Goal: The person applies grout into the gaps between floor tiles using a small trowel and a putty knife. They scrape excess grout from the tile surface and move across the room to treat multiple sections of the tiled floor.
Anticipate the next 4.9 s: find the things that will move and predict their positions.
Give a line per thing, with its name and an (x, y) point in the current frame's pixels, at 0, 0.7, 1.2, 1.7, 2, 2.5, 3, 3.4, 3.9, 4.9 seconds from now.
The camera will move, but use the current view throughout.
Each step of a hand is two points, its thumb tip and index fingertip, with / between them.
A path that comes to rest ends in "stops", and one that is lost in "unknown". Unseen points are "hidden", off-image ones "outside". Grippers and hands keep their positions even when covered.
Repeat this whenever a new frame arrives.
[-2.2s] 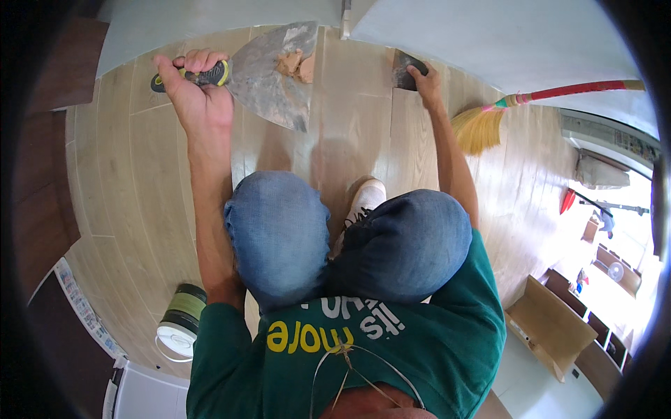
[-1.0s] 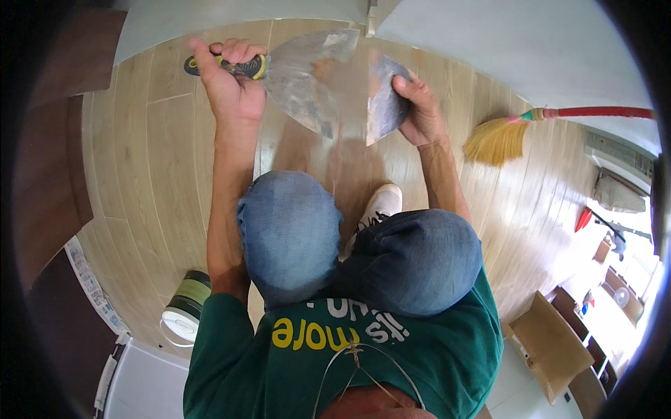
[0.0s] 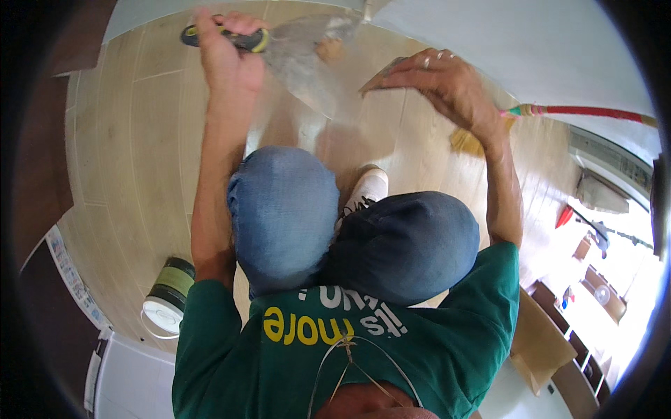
small handleless metal scraper blade: (382, 79) (423, 66) (427, 80) (420, 63) (422, 83) (350, 57) (425, 71) (433, 71) (441, 66) (433, 68)
left hand: (201, 9)/(221, 20) (205, 4)/(223, 16) (197, 6)/(217, 17) (191, 8)/(212, 18) (195, 9)/(217, 19) (179, 22)/(206, 29) (187, 12)/(211, 20) (189, 12)/(214, 20) (186, 13)/(211, 20) (206, 2)/(227, 15)
right hand: (420, 81)/(399, 73) (433, 72)/(426, 64) (433, 87)/(425, 79) (432, 69)/(422, 62) (430, 90)/(421, 80) (351, 83)/(339, 73) (430, 64)/(430, 61) (434, 66)/(436, 63) (445, 60)/(447, 58) (449, 78)/(439, 70)

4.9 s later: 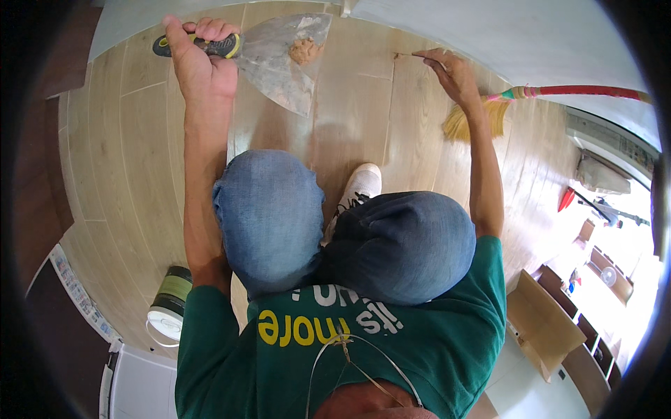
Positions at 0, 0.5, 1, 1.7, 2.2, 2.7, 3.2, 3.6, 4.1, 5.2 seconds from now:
wide putty knife with black and yellow handle: (262, 53) (260, 53) (259, 52) (264, 51) (241, 51) (308, 23) hidden hidden hidden (626, 293)
small handleless metal scraper blade: (413, 56) (409, 75) (420, 80) (407, 91) (329, 54) (452, 110) (580, 412) (597, 322) (574, 319) (596, 289)
left hand: (170, 19)/(191, 29) (169, 21)/(191, 31) (169, 21)/(189, 29) (170, 21)/(192, 29) (148, 37)/(173, 42) unknown
right hand: (431, 64)/(420, 57) (420, 83)/(407, 75) (426, 85)/(414, 76) (417, 97)/(406, 88) (327, 82)/(308, 75) (490, 107)/(445, 71) (592, 395)/(590, 384) (596, 329)/(593, 316) (574, 324)/(572, 318) (596, 292)/(594, 289)

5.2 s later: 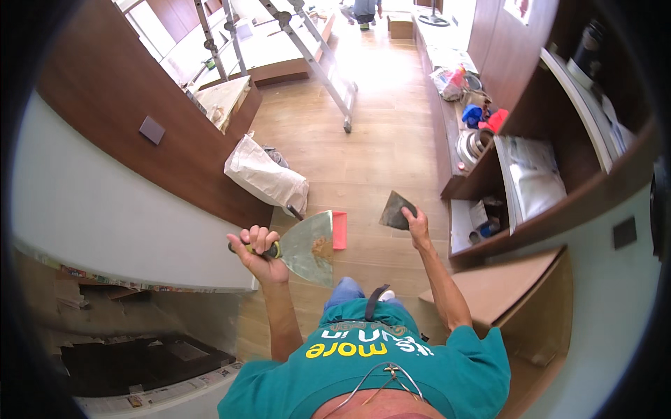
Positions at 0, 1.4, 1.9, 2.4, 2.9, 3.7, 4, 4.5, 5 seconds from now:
wide putty knife with black and yellow handle: (297, 248) (329, 38) (322, 22) (324, 16) (326, 3) (334, 8) (348, 15) (367, 17) (364, 17)
small handleless metal scraper blade: (397, 212) (394, 62) (369, 58) (362, 45) (347, 33) (335, 33) (347, 41) (347, 44) (340, 36)
left hand: (229, 235)/(247, 243) (298, 32)/(307, 34) (296, 19)/(303, 20) (301, 13)/(308, 14) (306, 1)/(312, 2) (322, 9)/(326, 10) (342, 17)/(345, 18) (379, 20)/(375, 22) (373, 19)/(371, 21)
right hand: (405, 211)/(403, 208) (396, 59)/(395, 61) (373, 54)/(372, 56) (365, 41)/(365, 44) (348, 29)/(348, 33) (334, 30)/(332, 34) (345, 38)/(343, 42) (344, 40)/(344, 44) (337, 32)/(336, 36)

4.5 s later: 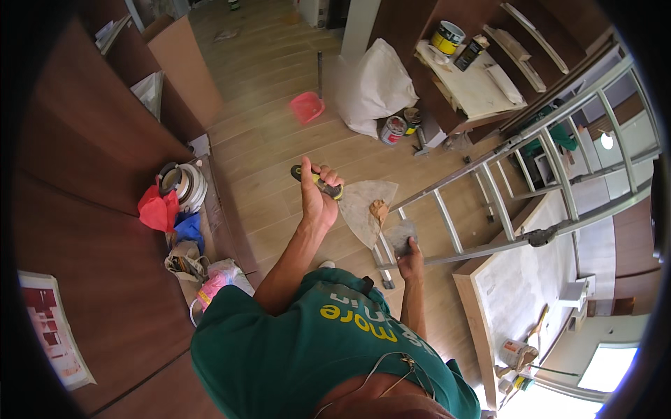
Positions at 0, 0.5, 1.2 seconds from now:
wide putty knife with black and yellow handle: (355, 203) (365, 204) (414, 242)
small handleless metal scraper blade: (401, 237) (424, 244) (466, 175)
left hand: (302, 159)/(316, 171) (316, 157)/(327, 171) (408, 185)/(405, 195)
right hand: (411, 239)/(406, 235) (436, 247)/(431, 243) (475, 192)/(475, 181)

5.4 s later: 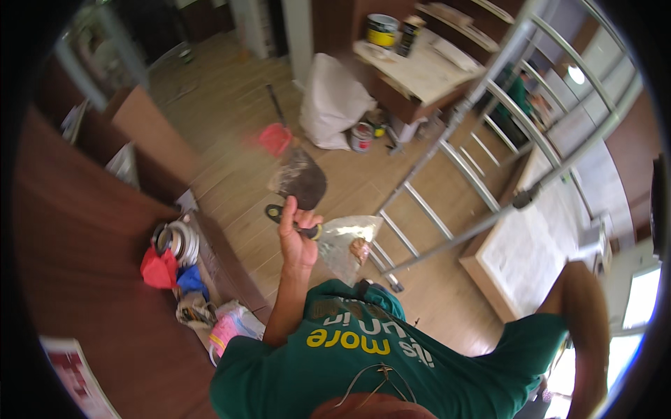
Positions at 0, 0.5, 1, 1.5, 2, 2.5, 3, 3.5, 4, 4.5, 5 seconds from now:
wide putty knife with black and yellow handle: (334, 239) (355, 243) (332, 264) (347, 249) (343, 249) (346, 246) (348, 239) (349, 241) (351, 240) stops
small handleless metal scraper blade: (299, 179) (310, 188) (272, 224) (292, 205) (285, 206) (290, 198) (295, 192) (296, 192) (300, 192) (304, 191) (306, 189)
left hand: (293, 197)/(295, 212) (304, 215)/(306, 226) (274, 249)/(277, 257) (292, 230)/(296, 240) (288, 231)/(291, 243) (292, 225)/(295, 236) (297, 218)/(298, 228) (296, 218)/(301, 230) (301, 218)/(303, 229) (305, 216)/(306, 228) (307, 214)/(307, 225)

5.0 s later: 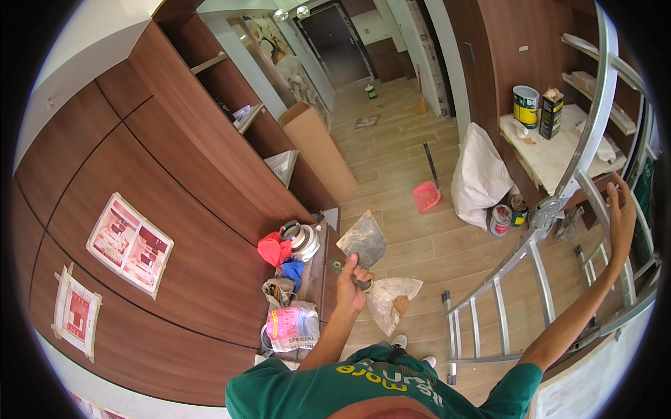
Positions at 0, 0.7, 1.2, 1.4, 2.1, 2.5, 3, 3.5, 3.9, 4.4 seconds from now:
wide putty knife with black and yellow handle: (383, 293) (381, 293) (381, 293) (380, 293) (376, 296) (362, 290) (339, 247) (316, 220) (319, 202) (316, 162)
small handleless metal scraper blade: (363, 240) (363, 239) (364, 239) (363, 240) (358, 242) (343, 242) (325, 210) (304, 192) (307, 179) (297, 148)
left hand: (354, 257)/(351, 265) (354, 257)/(352, 265) (354, 256)/(352, 265) (354, 257)/(352, 265) (346, 259)/(346, 267) (331, 256)/(333, 265) (314, 222)/(315, 230) (301, 200)/(301, 206) (300, 187)/(300, 193) (295, 155)/(298, 159)
right hand: (612, 185)/(615, 174) (613, 186)/(615, 176) (613, 186)/(614, 176) (613, 186)/(614, 176) (607, 188)/(612, 181) (610, 191)/(615, 185) (619, 193)/(630, 191) (437, 321)/(439, 321) (422, 307)/(420, 310) (419, 178)/(420, 181)

